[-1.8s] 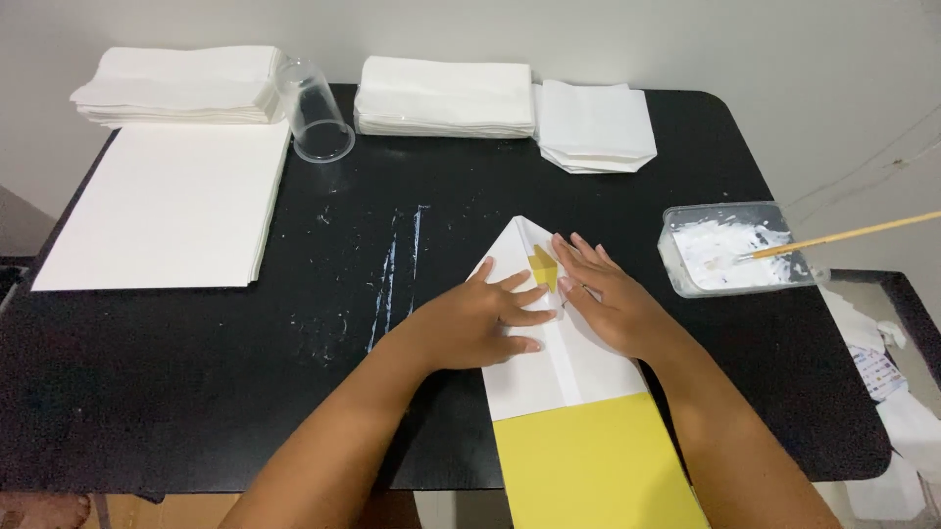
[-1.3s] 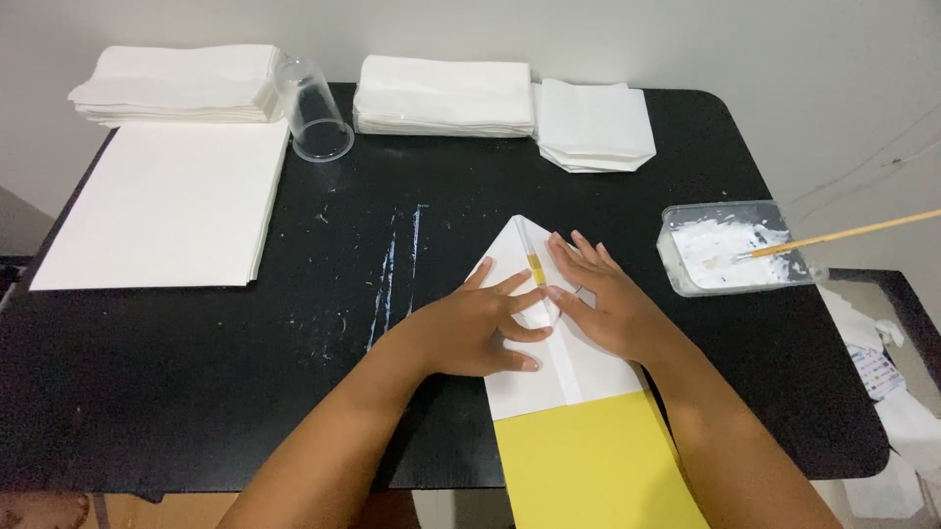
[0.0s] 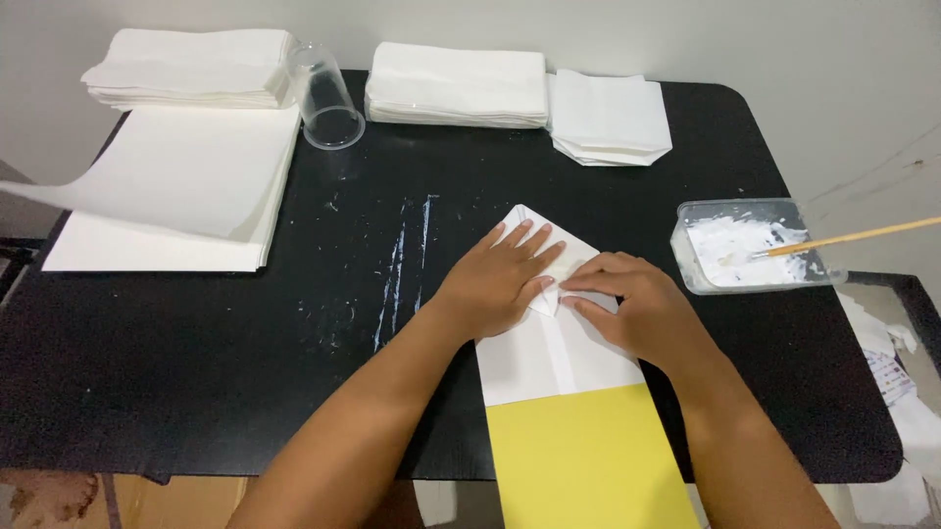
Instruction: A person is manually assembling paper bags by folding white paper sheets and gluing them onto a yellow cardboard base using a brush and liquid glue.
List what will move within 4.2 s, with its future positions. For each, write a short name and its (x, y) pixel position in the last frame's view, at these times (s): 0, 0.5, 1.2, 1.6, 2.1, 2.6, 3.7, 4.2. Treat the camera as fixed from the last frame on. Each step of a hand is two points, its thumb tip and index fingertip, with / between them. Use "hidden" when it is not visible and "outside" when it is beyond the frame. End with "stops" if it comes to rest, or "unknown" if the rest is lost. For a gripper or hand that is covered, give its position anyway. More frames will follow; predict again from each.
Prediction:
yellow cardboard base: (585, 463) (583, 460) (571, 454) (571, 456) (577, 455) (578, 454) (566, 445) (569, 448)
left hand: (554, 277)/(561, 249) (556, 296)/(535, 290) (566, 302)/(552, 288) (562, 302)/(557, 299) (536, 291)/(545, 277) (532, 326)/(538, 314) (569, 277)/(567, 224) (575, 312)/(565, 218)
right hand: (571, 301)/(560, 287) (570, 292)/(569, 272) (594, 271)/(578, 262) (594, 275)/(571, 263) (566, 309)/(552, 278) (551, 330)/(543, 286) (556, 336)/(540, 317) (568, 291)/(565, 258)

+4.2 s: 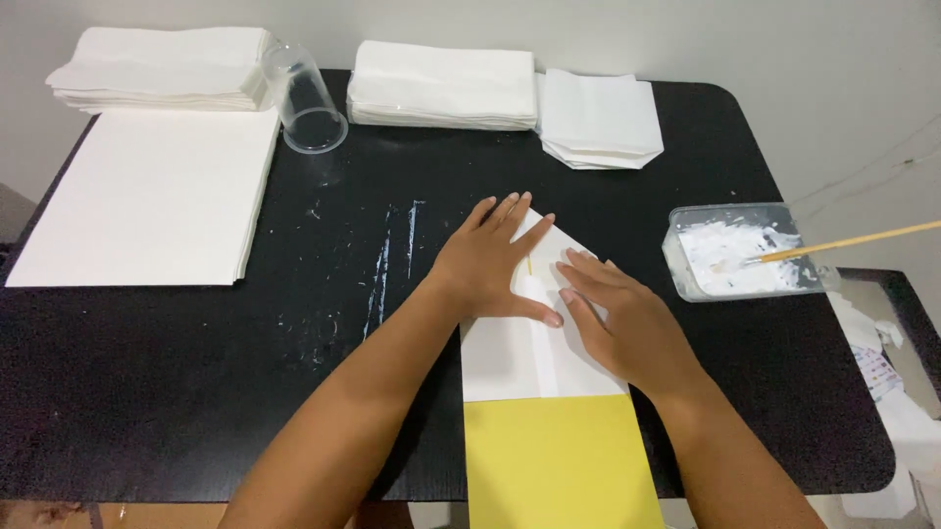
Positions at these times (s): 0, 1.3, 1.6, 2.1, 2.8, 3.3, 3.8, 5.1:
yellow cardboard base: (559, 464) (555, 472) (557, 472) (554, 463) (541, 467) (527, 475) (536, 476) (535, 479)
left hand: (564, 323)/(554, 225) (521, 289)/(516, 243) (518, 290)/(513, 243) (514, 309)/(524, 281) (508, 294)/(515, 276) (514, 296)/(519, 283) (515, 298)/(516, 285) (519, 288)/(520, 280)
right hand: (557, 301)/(554, 266) (554, 288)/(561, 251) (530, 271)/(525, 232) (557, 299)/(524, 243) (531, 295)/(528, 283) (540, 282)/(529, 273) (542, 278)/(534, 271) (566, 254)/(573, 246)

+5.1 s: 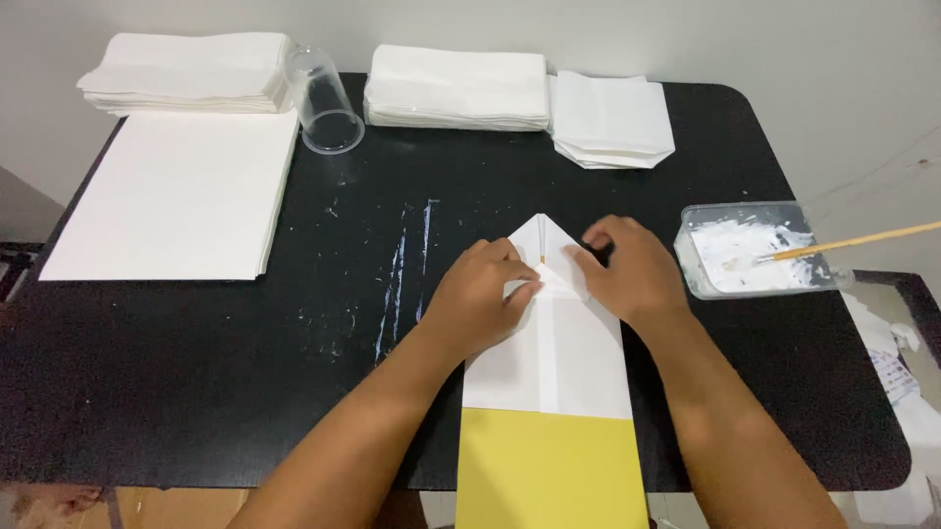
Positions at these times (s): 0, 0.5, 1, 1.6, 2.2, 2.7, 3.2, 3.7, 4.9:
white paper bag: (545, 322) (541, 323) (541, 330) (533, 379) (538, 366) (539, 377) (554, 367) (559, 365) (554, 356)
yellow cardboard base: (548, 473) (540, 474) (549, 482) (596, 503) (592, 503) (602, 504) (602, 501) (607, 500) (584, 498)
left hand: (533, 286)/(534, 278) (532, 280)/(509, 230) (532, 286)/(499, 222) (522, 279)/(519, 246) (525, 282)/(531, 265) (540, 274)/(546, 266) (516, 281)/(539, 268) (519, 278)/(545, 248) (536, 294)/(531, 276)
right hand: (579, 253)/(587, 245) (556, 284)/(582, 259) (547, 288)/(557, 229) (525, 324)/(525, 256) (537, 314)/(536, 251) (530, 322)/(528, 255) (546, 308)/(544, 246) (552, 303)/(548, 242) (545, 280)/(551, 233)

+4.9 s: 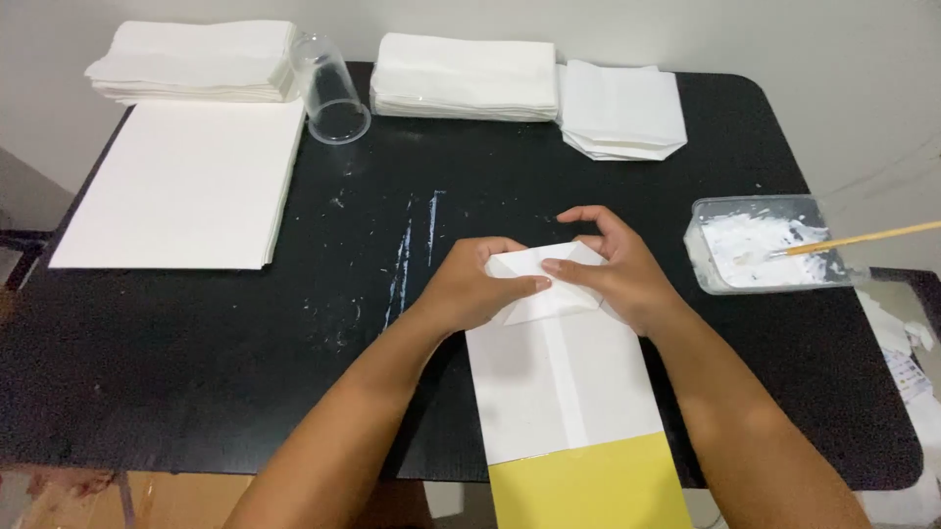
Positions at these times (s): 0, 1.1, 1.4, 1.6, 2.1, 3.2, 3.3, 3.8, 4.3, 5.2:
white paper bag: (559, 347) (553, 351) (555, 350) (555, 349) (551, 350) (549, 346) (549, 340) (555, 327) (549, 325) (546, 324)
yellow cardboard base: (587, 489) (572, 495) (574, 495) (574, 494) (572, 496) (566, 494) (566, 492) (562, 479) (543, 477) (522, 460)
wooden glue brush: (866, 237) (866, 237) (866, 237) (866, 237) (866, 237) (866, 237) (866, 237) (866, 237) (866, 237) outside
left hand: (541, 285)/(536, 266) (499, 241)/(521, 241) (496, 237)/(521, 230) (537, 285)/(538, 235) (534, 291)/(534, 237) (517, 269)/(529, 237) (508, 248)/(524, 234) (533, 311)/(528, 256) (522, 316)/(530, 272) (529, 309)/(537, 270)
right hand: (550, 270)/(557, 223) (546, 279)/(550, 227) (550, 278)/(554, 225) (551, 274)/(554, 225) (549, 278)/(549, 227) (565, 278)/(548, 230) (563, 276)/(551, 229) (570, 257)/(573, 225) (585, 249)/(581, 218) outside/(927, 213)

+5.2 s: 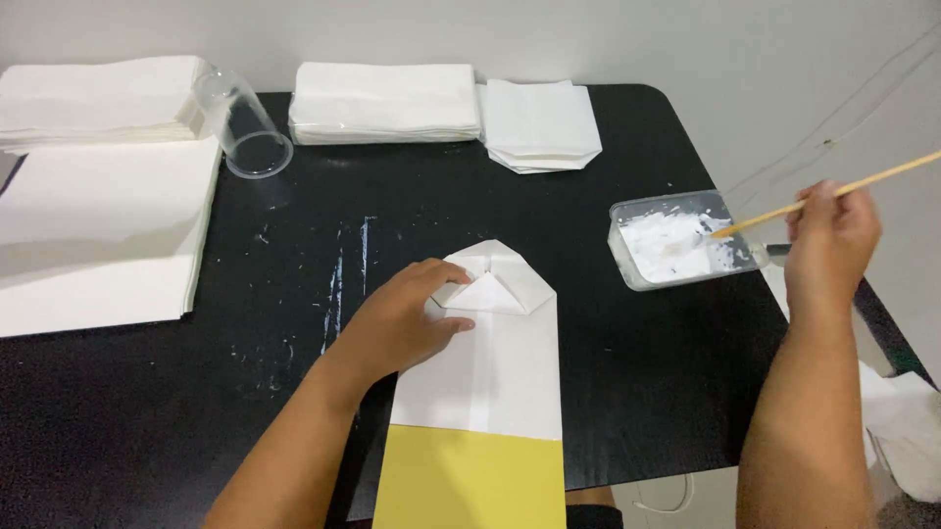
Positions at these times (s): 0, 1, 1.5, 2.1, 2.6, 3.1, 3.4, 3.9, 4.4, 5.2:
white paper bag: (482, 341) (487, 339) (485, 341) (485, 342) (484, 335) (481, 333) (481, 333) (481, 335) (490, 353) (508, 330)
yellow cardboard base: (470, 482) (470, 485) (470, 487) (467, 485) (464, 476) (463, 478) (463, 477) (463, 476) (460, 482) (571, 458)
wooden glue brush: (831, 194) (834, 184) (800, 192) (708, 207) (637, 239) (608, 255) (618, 252) (635, 245) (645, 232) (632, 232)
left hand: (464, 327)/(469, 288) (477, 346)/(474, 284) (483, 317)/(484, 292) (502, 339)/(507, 311) (473, 390)/(482, 343) (468, 421)/(490, 337) (464, 429)/(491, 338) (464, 436)/(491, 339) (457, 353)/(466, 296) (486, 350)/(483, 298)
right hand: (828, 181)/(805, 199) (783, 191)/(765, 199) (809, 178)/(777, 197) (706, 194)/(694, 207) (582, 253)/(572, 256) (551, 273)/(541, 271) (563, 277)/(555, 278) (575, 273)/(562, 276) (591, 258)/(577, 272) (587, 247)/(580, 262)

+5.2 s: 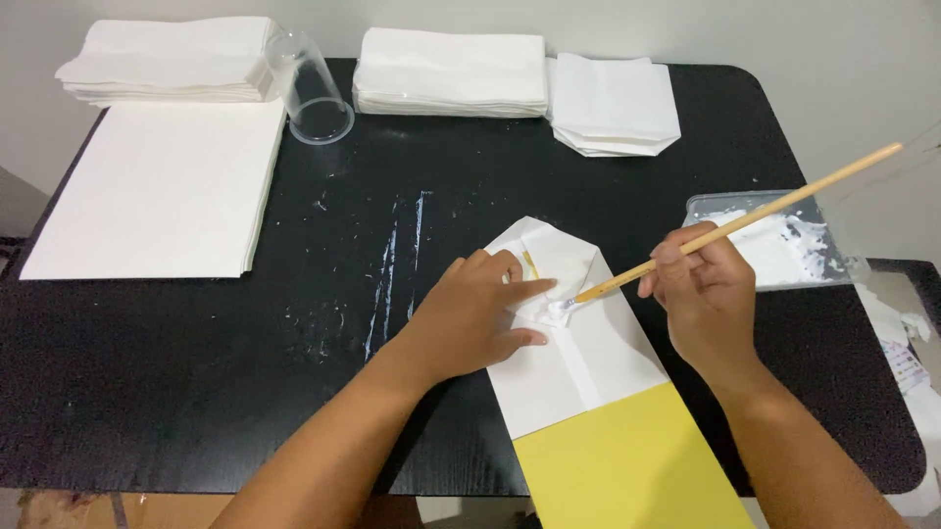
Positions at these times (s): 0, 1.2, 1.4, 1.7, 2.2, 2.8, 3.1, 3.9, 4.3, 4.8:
white paper bag: (566, 323) (567, 325) (568, 326) (569, 326) (561, 347) stops
yellow cardboard base: (625, 466) (626, 470) (625, 471) (623, 472) (567, 495) stops
wooden glue brush: (728, 229) (754, 216) (775, 213) (793, 214) (903, 209) (891, 195) stops
left hand: (541, 341)/(541, 286) (541, 341)/(546, 300) (540, 343)/(546, 300) (539, 343)/(549, 301) (536, 366)/(555, 305) (535, 332)/(544, 303) (530, 329)/(540, 299) (528, 315)/(536, 286) (531, 308)/(548, 282) (527, 311)/(550, 289)
right hand: (665, 242)/(653, 258) (694, 227)/(687, 241) (717, 216)/(710, 230) (759, 204)/(752, 221) (882, 194)/(867, 231) (927, 202)/outside (616, 328)/(590, 292) (580, 316)/(579, 287) (583, 306)/(579, 278) (581, 312)/(571, 285)

